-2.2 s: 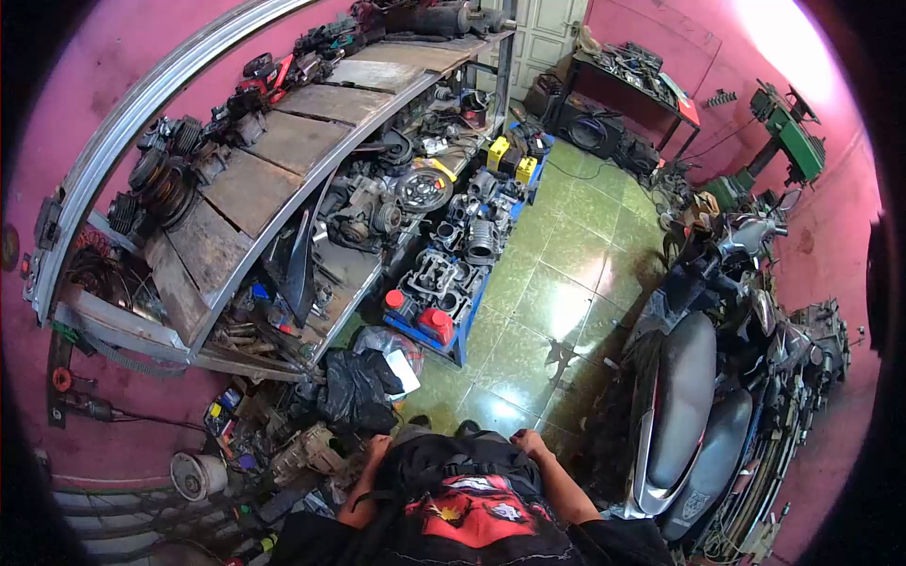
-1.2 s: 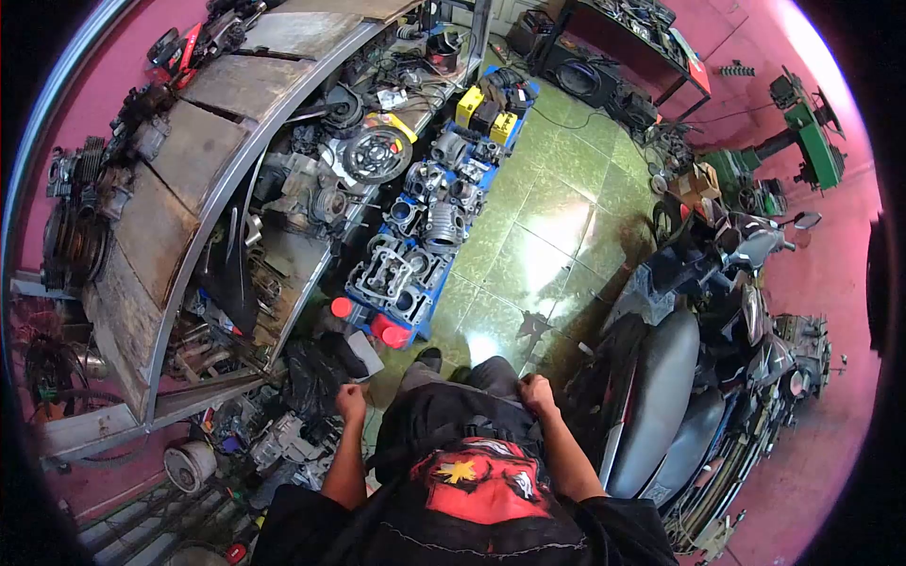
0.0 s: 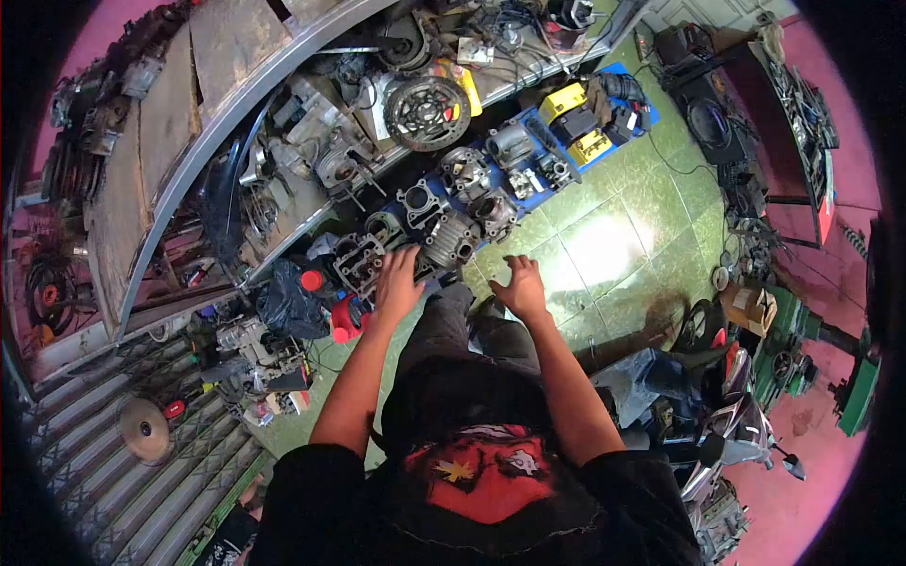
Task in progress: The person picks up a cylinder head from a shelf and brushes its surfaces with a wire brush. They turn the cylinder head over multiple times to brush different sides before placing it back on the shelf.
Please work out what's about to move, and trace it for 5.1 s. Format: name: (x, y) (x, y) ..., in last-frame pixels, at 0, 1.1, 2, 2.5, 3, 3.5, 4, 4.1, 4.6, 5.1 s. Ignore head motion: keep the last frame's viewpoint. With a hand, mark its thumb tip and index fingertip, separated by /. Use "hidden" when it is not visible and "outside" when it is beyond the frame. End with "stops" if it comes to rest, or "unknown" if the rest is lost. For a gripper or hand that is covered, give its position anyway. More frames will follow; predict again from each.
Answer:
finned gray metal cylinder head: (452, 241) (454, 237) (429, 236) (253, 133) (187, 62) (207, 42) stops
left hand: (420, 283)/(416, 247) (436, 246)/(449, 214) (423, 268)/(410, 190) (257, 189)/(211, 86) (183, 92)/(156, 43) (206, 61)/(174, 28) (312, 96)/(256, 37) (406, 132)/(372, 72) (524, 177)/(526, 153) (535, 141)/(539, 117)
right hand: (493, 284)/(506, 261) (448, 267)/(469, 221) (445, 275)/(445, 195) (301, 169)/(254, 52) (206, 68)/(187, 5) (228, 48)/outside (359, 90)/(360, 12) (440, 135)/(451, 71) (583, 216)/(593, 205) (580, 190)/(590, 182)

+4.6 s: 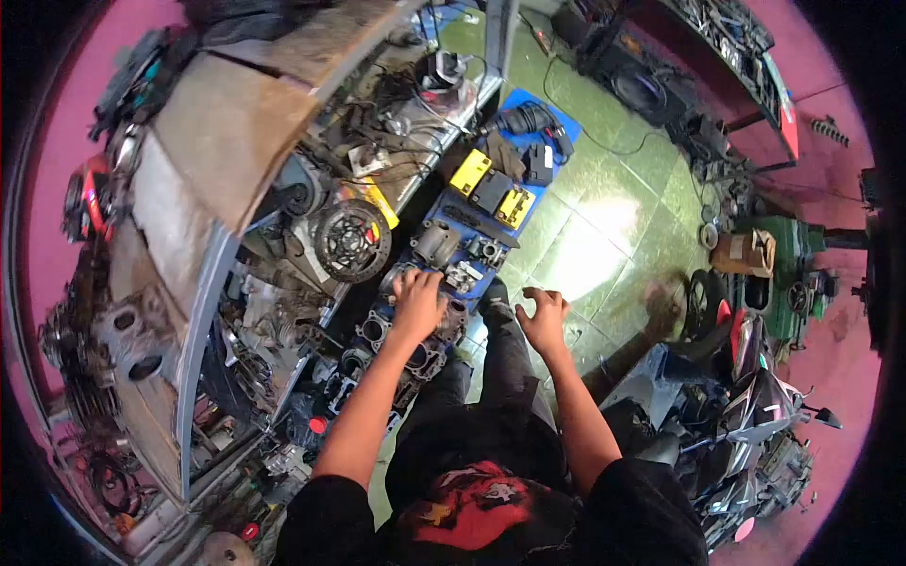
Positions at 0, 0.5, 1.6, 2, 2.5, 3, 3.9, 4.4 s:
long-handled wire brush: (480, 226) (480, 226) (484, 227) (490, 222) (455, 263) (342, 353) (177, 384) (169, 361)
left hand: (444, 301)/(438, 275) (456, 232)/(451, 204) (450, 222)/(454, 207) (450, 216)/(453, 200) (395, 263)/(394, 247) (279, 368)/(266, 352) (153, 355)/(118, 337) (147, 338)/(119, 361)
right hand: (516, 309)/(524, 292) (518, 258)/(526, 243) (516, 248)/(518, 234) (526, 248)/(530, 229) (497, 296)/(502, 271) (383, 393)/(373, 364) (233, 428)/(199, 410) (226, 404)/(192, 388)

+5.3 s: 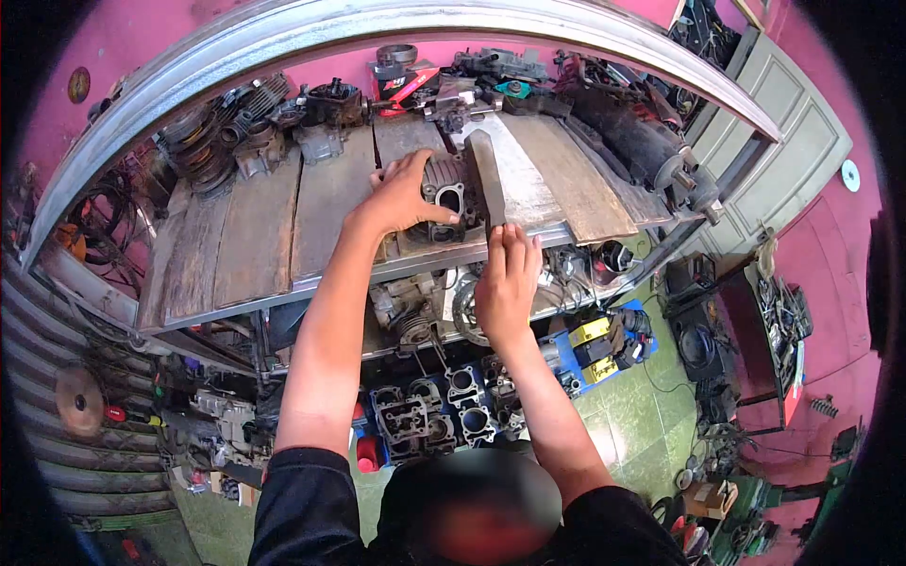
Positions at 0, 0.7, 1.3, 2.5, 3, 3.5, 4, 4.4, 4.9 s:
long-handled wire brush: (490, 188) (482, 158) (484, 153) (490, 199) (496, 232) (484, 173) (493, 197) (496, 212) (485, 159)
right hand: (498, 261)/(498, 227) (491, 234)/(494, 191) (500, 222)/(497, 184) (491, 268)/(496, 236) (491, 291)/(495, 266) (493, 246)/(492, 212) (497, 269)/(499, 233) (497, 285)/(500, 248) (498, 230)/(496, 188)

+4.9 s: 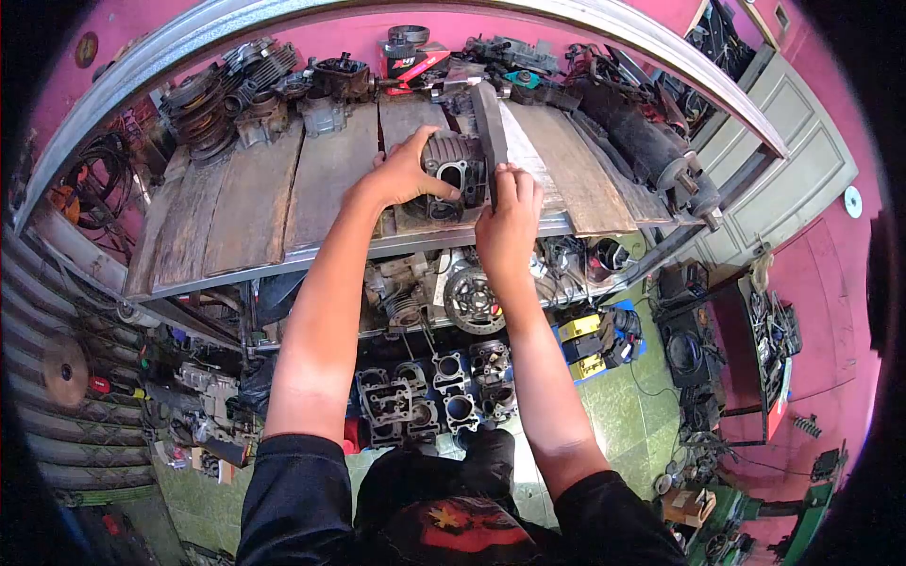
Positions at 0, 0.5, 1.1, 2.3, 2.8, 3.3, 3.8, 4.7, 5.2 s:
long-handled wire brush: (491, 140) (498, 213) (504, 235) (482, 136) (465, 119) (465, 136) (470, 167) (444, 120) (492, 166)
left hand: (456, 199)/(435, 131) (455, 197)/(437, 132) (456, 195)/(438, 131) (454, 217)/(409, 142) stops
right hand: (499, 213)/(500, 170) (481, 276)/(497, 242) (499, 301)/(512, 260) (522, 192)/(503, 167) (502, 162)/(484, 140) (507, 186)/(487, 164) (524, 216)/(498, 192) (482, 172)/(465, 144) (502, 241)/(503, 199)

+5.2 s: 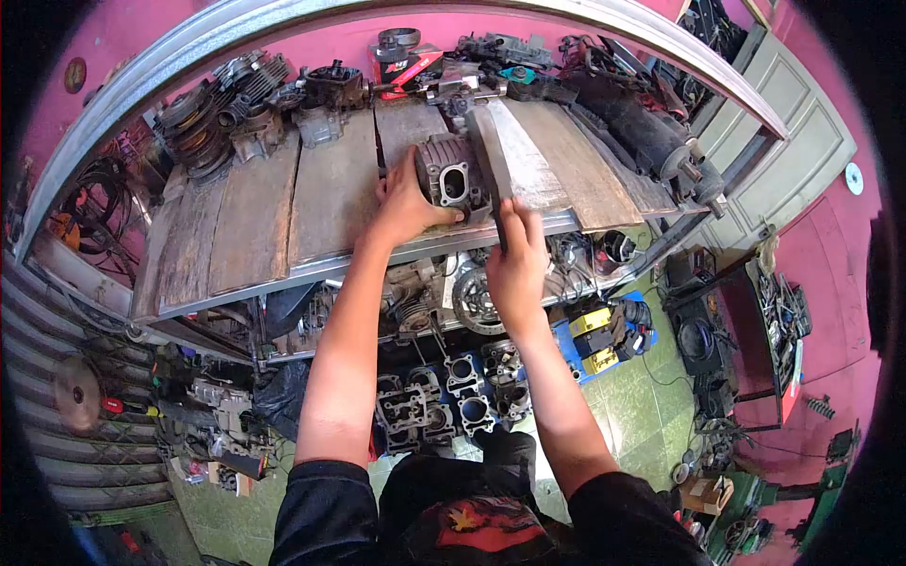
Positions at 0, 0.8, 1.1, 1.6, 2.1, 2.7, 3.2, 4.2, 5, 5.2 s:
long-handled wire brush: (494, 167) (499, 158) (497, 236) (486, 232) (486, 178) (503, 175) (503, 160) (506, 225) (505, 206) (501, 153)
right hand: (509, 243)/(507, 201) (500, 238)/(504, 197) (490, 289)/(497, 266) (486, 287)/(487, 264) (485, 256)/(489, 224) (503, 254)/(511, 210) (503, 240)/(510, 197) (500, 284)/(508, 252) (510, 281)/(512, 239) (515, 226)/(512, 187)

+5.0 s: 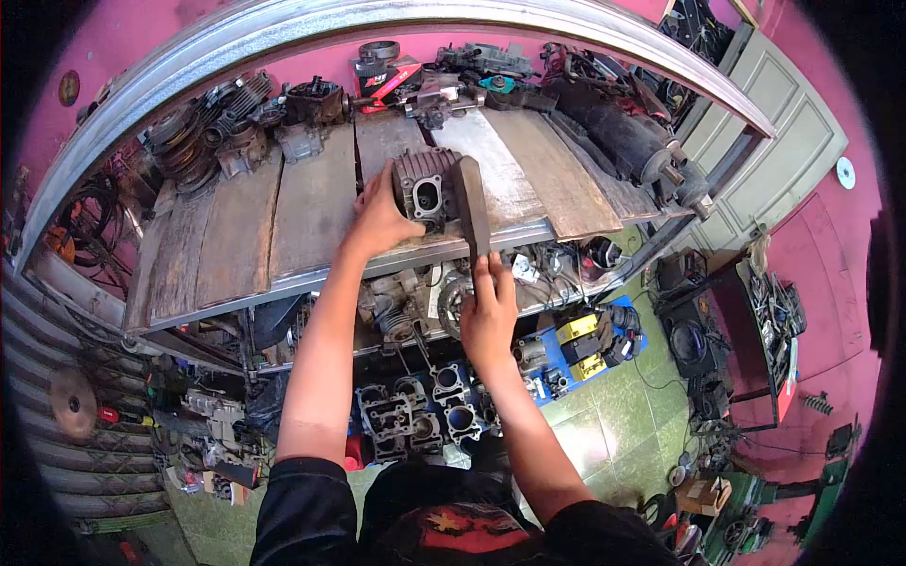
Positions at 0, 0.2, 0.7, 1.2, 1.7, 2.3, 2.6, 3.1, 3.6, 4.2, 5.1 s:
long-handled wire brush: (474, 218) (467, 166) (476, 256) (522, 264) (529, 274) (518, 261) (509, 235) (475, 181) (474, 179) (469, 175) (488, 238)
left hand: (421, 230)/(386, 159) (422, 231)/(386, 159) (425, 230)/(388, 159) (433, 230)/(380, 167) (448, 219)/(383, 178) (429, 212)/(370, 162) (436, 218)/(406, 138) (436, 218)/(409, 146) stops
right hand: (482, 291)/(481, 251) (483, 238)/(479, 200) (481, 322)/(484, 286) (526, 335)/(537, 293) (535, 341)/(544, 301) (527, 321)/(537, 275) (512, 293)/(525, 247) (485, 227)/(486, 191) (492, 227)/(491, 190) (486, 222)/(488, 190) (497, 297)/(501, 250)

